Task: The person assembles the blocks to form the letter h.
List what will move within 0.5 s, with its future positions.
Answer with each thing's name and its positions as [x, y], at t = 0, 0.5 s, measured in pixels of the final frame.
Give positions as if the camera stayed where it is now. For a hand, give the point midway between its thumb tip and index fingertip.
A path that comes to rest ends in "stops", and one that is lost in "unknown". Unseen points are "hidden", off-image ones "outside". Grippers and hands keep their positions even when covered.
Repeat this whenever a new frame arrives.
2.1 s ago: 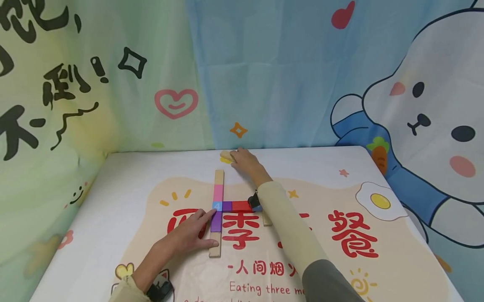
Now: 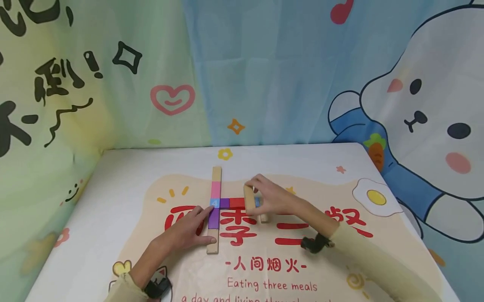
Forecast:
plain wooden block: [250, 199] [268, 237]
right hand: [251, 197] [267, 234]

